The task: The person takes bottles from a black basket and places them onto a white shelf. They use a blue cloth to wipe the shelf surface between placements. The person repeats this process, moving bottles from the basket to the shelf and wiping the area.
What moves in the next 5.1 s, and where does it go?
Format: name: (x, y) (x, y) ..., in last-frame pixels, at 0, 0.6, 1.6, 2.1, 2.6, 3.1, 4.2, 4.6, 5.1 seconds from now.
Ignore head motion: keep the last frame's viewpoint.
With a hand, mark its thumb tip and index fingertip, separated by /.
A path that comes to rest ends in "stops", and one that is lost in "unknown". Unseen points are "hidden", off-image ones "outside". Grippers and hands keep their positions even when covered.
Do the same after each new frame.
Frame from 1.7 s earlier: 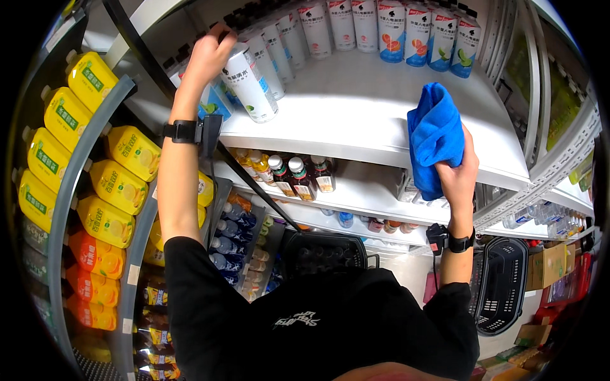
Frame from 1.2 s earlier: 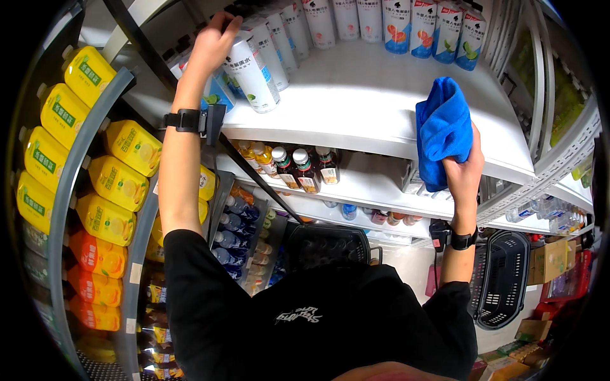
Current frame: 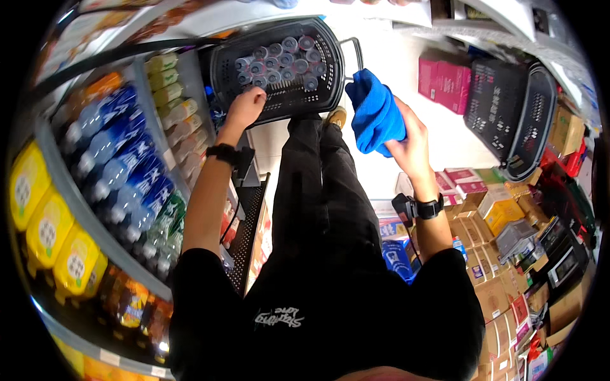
blue cloth: (375, 114) (377, 129) (463, 168) hidden hidden hidden hidden hidden hidden
white bottle with peach label: (310, 83) (312, 83) outside hidden hidden hidden hidden hidden hidden
left hand: (263, 96)/(262, 94) (308, 88)/(309, 81) (119, 341)/(93, 340) unknown
right hand: (386, 132)/(389, 96) (377, 140)/(385, 118) (441, 215)/(485, 139) unknown

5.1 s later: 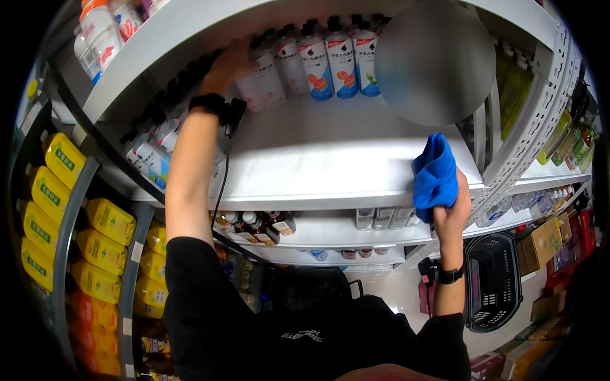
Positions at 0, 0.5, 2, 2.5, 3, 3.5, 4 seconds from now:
blue cloth: (435, 177) (350, 257) (353, 333) (349, 327) (319, 311) (267, 310) (316, 272)
white bottle with peach label: (267, 76) hidden hidden hidden hidden (288, 71) (288, 71)
white bottle with peach label: hidden hidden (316, 301) (305, 303) (263, 317) (242, 301) (229, 196)
left hand: (255, 61)/(251, 35) (270, 271)/(277, 257) (315, 305)/(315, 299) (300, 309)/(299, 301) (235, 287)/(239, 281) (250, 302)/(245, 289) (202, 127)/(210, 123)
right hand: (439, 194)/(448, 165) (356, 263)/(359, 241) (352, 339)/(357, 329) (353, 336)/(354, 321) (310, 326)/(317, 297) (262, 327)/(276, 290) (321, 285)/(324, 264)

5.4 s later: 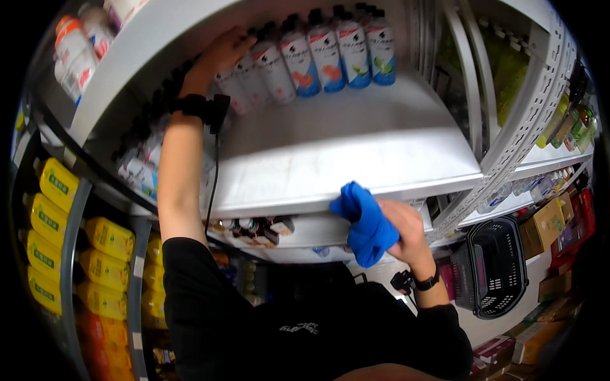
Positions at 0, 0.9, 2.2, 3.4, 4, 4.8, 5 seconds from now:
blue cloth: (365, 224) (337, 307) (366, 323) (288, 321) (380, 153) (359, 153) (359, 153)
white and blue bottle with grapefruit label: hidden hidden (322, 297) (241, 339) (224, 227) (240, 169) (239, 155)
left hand: (255, 39)/(250, 40) (292, 309)/(291, 310) (317, 302)/(317, 295) (260, 318)/(258, 302) (225, 94)/(236, 93) (263, 160)/(256, 140) (257, 160)/(251, 147)
right hand: (376, 230)/(375, 203) (345, 314)/(336, 295) (369, 328)/(369, 313) (281, 328)/(295, 303) (384, 132)/(372, 88) (301, 135)/(260, 99) (305, 126)/(264, 90)

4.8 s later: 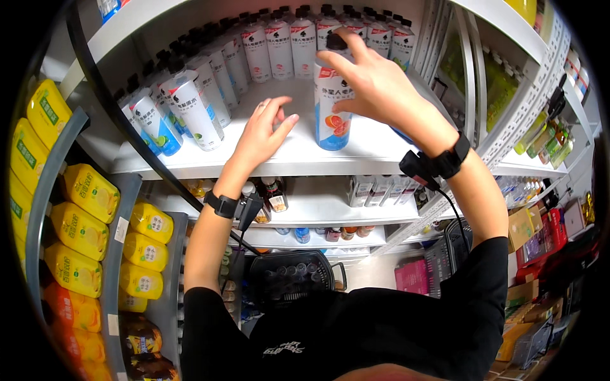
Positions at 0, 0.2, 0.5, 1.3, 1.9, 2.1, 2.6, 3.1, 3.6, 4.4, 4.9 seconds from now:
blue cloth: (405, 133) (405, 133) (405, 133) (405, 133) (391, 132) (383, 178) (364, 283) (367, 318) (369, 319) (310, 299) (288, 292)
white and blue bottle with grapefruit label: (334, 97) (329, 91) (332, 64) (325, 58) (332, 57) stops
white bottle with lime label: hidden hidden hidden hidden hidden hidden hidden (290, 288) (287, 286) (277, 303) (261, 265)
left hand: (295, 119)/(288, 101) (285, 120)/(277, 108) (293, 130)/(286, 121) (288, 130)/(281, 128) (285, 120)/(282, 119) (273, 150)/(276, 149) (278, 271)/(277, 271) (288, 294)/(285, 285) (281, 289)/(281, 284) (272, 269)/(265, 264) (273, 255)/(264, 244)
right hand: (345, 99)/(325, 57) (344, 94)/(322, 53) (337, 63)/(325, 29) (342, 53)/(343, 23) (406, 132)/(411, 104) (410, 184)/(424, 153) (367, 294)/(378, 281) (364, 324)/(373, 316) (368, 326)/(378, 317) (314, 305)/(324, 261) (289, 295)/(320, 272)

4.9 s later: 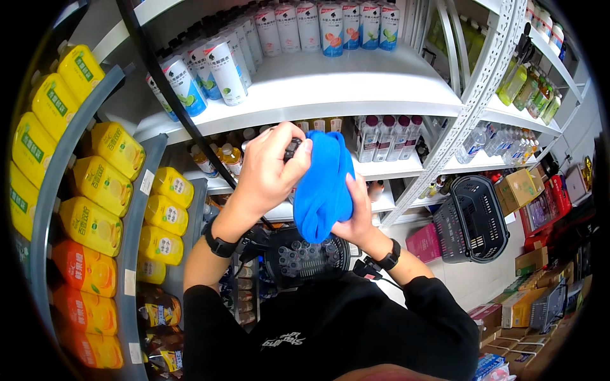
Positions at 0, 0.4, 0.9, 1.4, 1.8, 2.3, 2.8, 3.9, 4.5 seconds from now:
blue cloth: (322, 186) (366, 135) (399, 80) (398, 80) (397, 80) (387, 83) stops
white bottle with lime label: (297, 160) (304, 112) (277, 59) (261, 55) (306, 41) (398, 36) (413, 44) (421, 45) (432, 51)
left hand: (309, 147)/(299, 142) (299, 55)/(287, 59) (269, 9)/(262, 14) (257, 17)/(254, 16) outside outside (425, 12)/(412, 9) (436, 32)/(425, 14) (432, 28)/(415, 14)
right hand: (317, 217)/(346, 172) (375, 158)/(379, 129) (394, 83)/(396, 66) (394, 85)/(397, 67) (388, 88)/(391, 70) (374, 94)/(376, 76) (370, 94)/(374, 76) (371, 94)/(374, 75) (372, 90)/(381, 72)

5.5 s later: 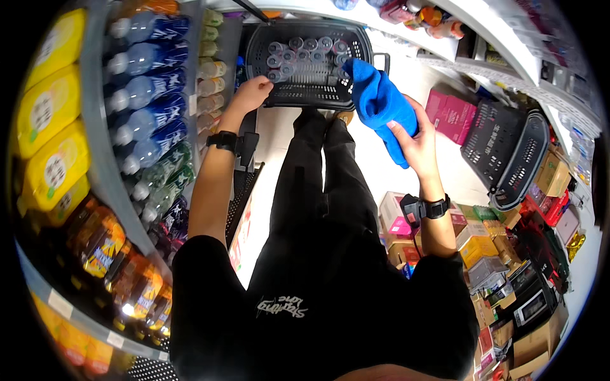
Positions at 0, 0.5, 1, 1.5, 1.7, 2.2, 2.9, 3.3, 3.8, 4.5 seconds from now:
blue cloth: (383, 108) (374, 117) (370, 112) (372, 114) (371, 113) (382, 98) hidden hidden hidden hidden
white bottle with peach label: (274, 76) (280, 76) (276, 77) (276, 79) (277, 78) (246, 78) hidden hidden hidden hidden
left hand: (271, 86)/(268, 87) (281, 88)/(277, 84) (273, 82)/(275, 75) (280, 84)/(275, 81) (278, 86)/(273, 81) (225, 92)/(216, 78) unknown
right hand: (388, 123)/(399, 96) (377, 124)/(383, 111) (372, 122)/(380, 107) (372, 123)/(382, 109) (372, 122)/(381, 107) (391, 124)/(401, 92) unknown

